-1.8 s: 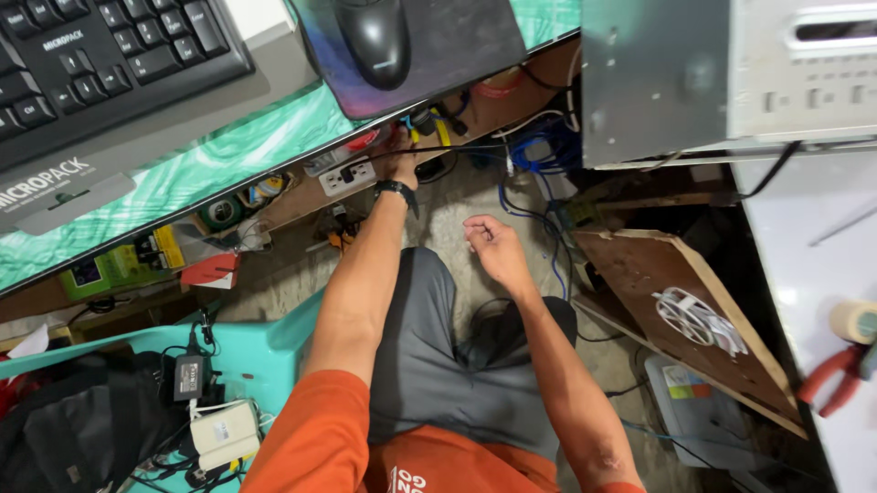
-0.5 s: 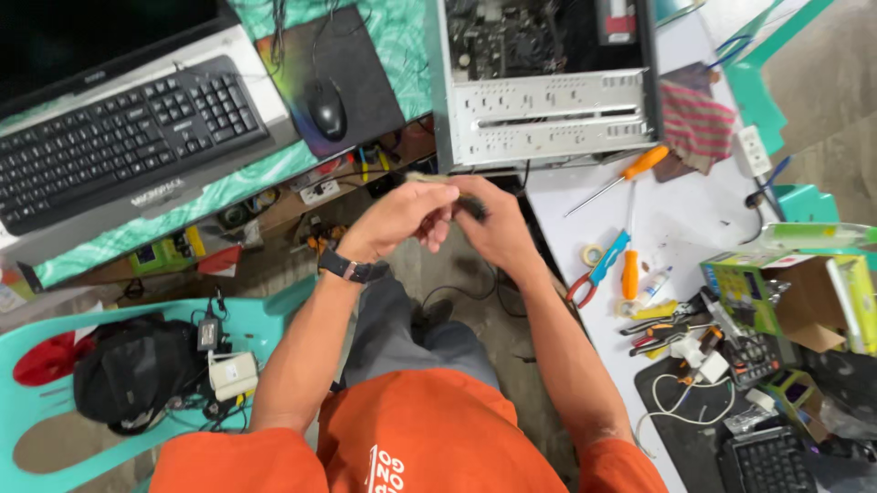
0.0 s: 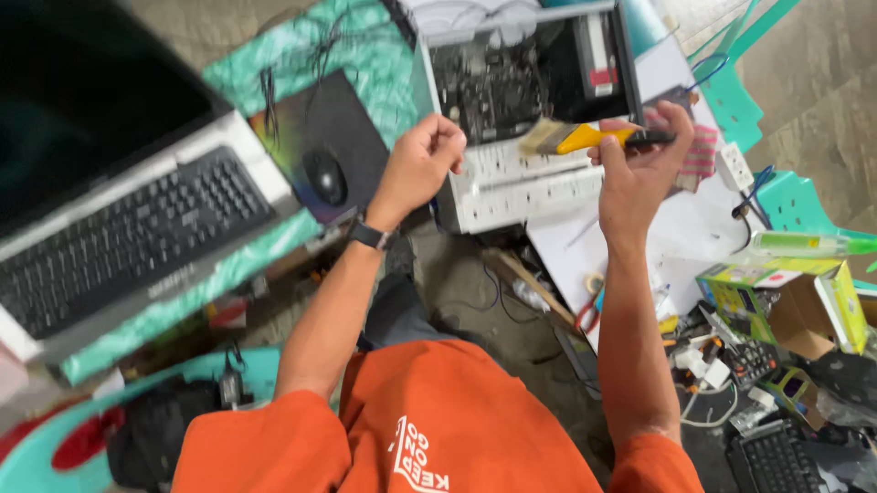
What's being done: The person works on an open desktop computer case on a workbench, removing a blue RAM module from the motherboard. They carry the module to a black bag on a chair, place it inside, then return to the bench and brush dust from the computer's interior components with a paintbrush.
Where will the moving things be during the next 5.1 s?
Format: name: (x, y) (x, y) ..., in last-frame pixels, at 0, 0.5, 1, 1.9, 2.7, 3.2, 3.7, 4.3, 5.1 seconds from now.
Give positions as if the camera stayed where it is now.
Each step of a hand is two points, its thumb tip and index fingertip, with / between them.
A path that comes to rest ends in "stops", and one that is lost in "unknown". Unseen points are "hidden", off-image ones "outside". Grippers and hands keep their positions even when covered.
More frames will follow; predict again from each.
yellow-handled paintbrush: (589, 137) (529, 104) (491, 120) (501, 118) (506, 116) (501, 117) (514, 118) (507, 119) (509, 113)
left hand: (461, 139)/(460, 144) (475, 59)/(483, 47) (464, 73)/(476, 37) stops
right hand: (609, 139)/(657, 111) (539, 126)/(554, 121) (509, 140)/(523, 133) (515, 141)/(523, 137) (521, 136)/(536, 133) (526, 128)/(539, 134) (532, 136)/(547, 132) (512, 143)/(517, 138) (521, 124)/(532, 130)

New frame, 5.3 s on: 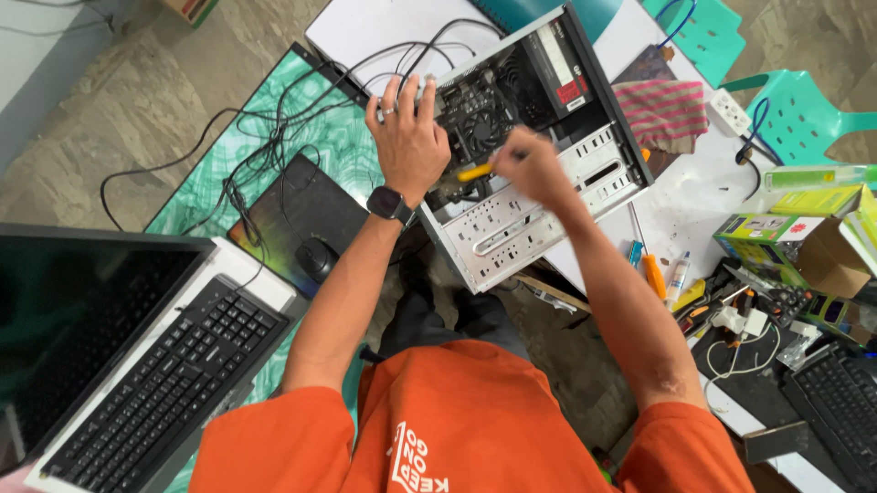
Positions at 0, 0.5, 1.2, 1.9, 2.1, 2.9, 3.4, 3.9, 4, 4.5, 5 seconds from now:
yellow-handled paintbrush: (476, 171) (563, 126) (632, 121) (693, 229) (683, 227) (677, 221) stops
blue RAM module: (634, 255) (634, 255) (634, 255) (634, 255) (634, 255) (625, 272) (626, 271) (654, 217) (639, 204) (542, 167) (497, 145)
left hand: (431, 121)/(429, 81) (459, 179)/(457, 182) (482, 178)/(484, 172) (502, 164)/(504, 155) (487, 167)/(503, 152) (658, 205)/(653, 201) (648, 227)/(650, 221) (617, 176)/(623, 170) (598, 164)/(606, 156) (496, 133)/(505, 120) (457, 127)/(454, 125)
right hand: (493, 156)/(506, 161) (617, 127)/(622, 133) (676, 152)/(659, 143) (681, 233)/(688, 228) (670, 237)/(676, 233) (594, 281)/(615, 288) (610, 280)/(611, 277) (622, 234)/(619, 230) (611, 223)/(607, 216) (551, 182)/(542, 180) (519, 154)/(511, 156)

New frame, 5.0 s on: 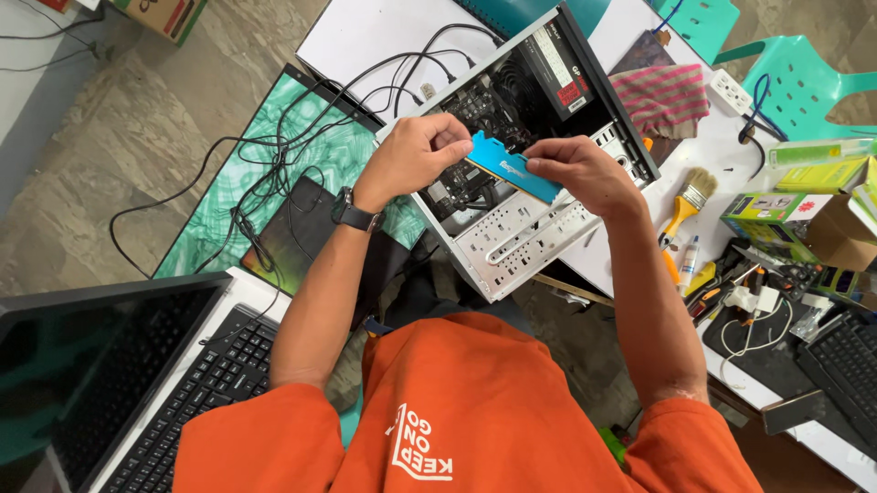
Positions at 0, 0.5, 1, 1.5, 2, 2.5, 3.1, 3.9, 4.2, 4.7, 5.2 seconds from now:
blue RAM module: (513, 167) (490, 153) (494, 157) (496, 164) (500, 159) (506, 158) (506, 157) (508, 157) (508, 158) (501, 167) (503, 165)
left hand: (468, 146)/(464, 144) (458, 162)/(460, 148) (458, 177)/(458, 169) (455, 179)/(466, 175) (464, 180)/(463, 174) (472, 176)/(470, 173) (472, 176)/(471, 174) (472, 179)/(471, 176) (472, 175)/(474, 175) (477, 172)/(478, 169) (477, 170)/(478, 167)
right hand: (530, 165)/(521, 167) (503, 138)/(501, 130) (517, 132)/(512, 124) (526, 151)/(515, 145) (543, 124)/(535, 119) (566, 114)/(563, 109) (563, 114)/(559, 112) (563, 114)/(558, 112) (560, 114)/(558, 112) (522, 170)/(507, 166) (523, 174)/(520, 174)

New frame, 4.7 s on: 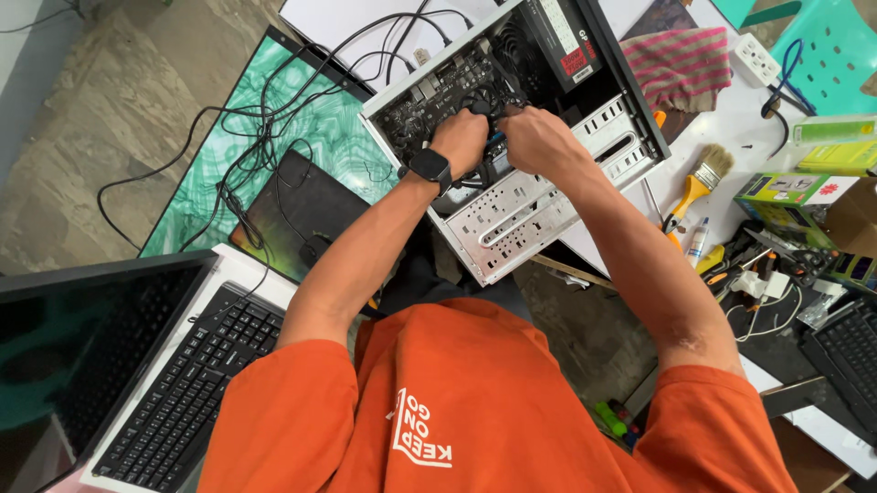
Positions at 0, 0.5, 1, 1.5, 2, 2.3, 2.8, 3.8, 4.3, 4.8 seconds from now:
left hand: (474, 142)/(475, 139) (474, 140)/(476, 137) (492, 135)/(480, 131) (503, 131)/(512, 125) (496, 136)/(513, 122) (486, 141)/(507, 128) (490, 138)/(508, 127) (502, 146)/(492, 126) (640, 345)/(645, 330) (688, 400)/(701, 392)
right hand: (521, 141)/(505, 136) (522, 145)/(519, 145) (570, 60)/(564, 39) (558, 74)/(594, 27) (549, 85)/(586, 33) (549, 90)/(579, 45) (545, 90)/(578, 43) (605, 208)/(630, 194) (651, 351)/(663, 344) (699, 411)/(719, 411)

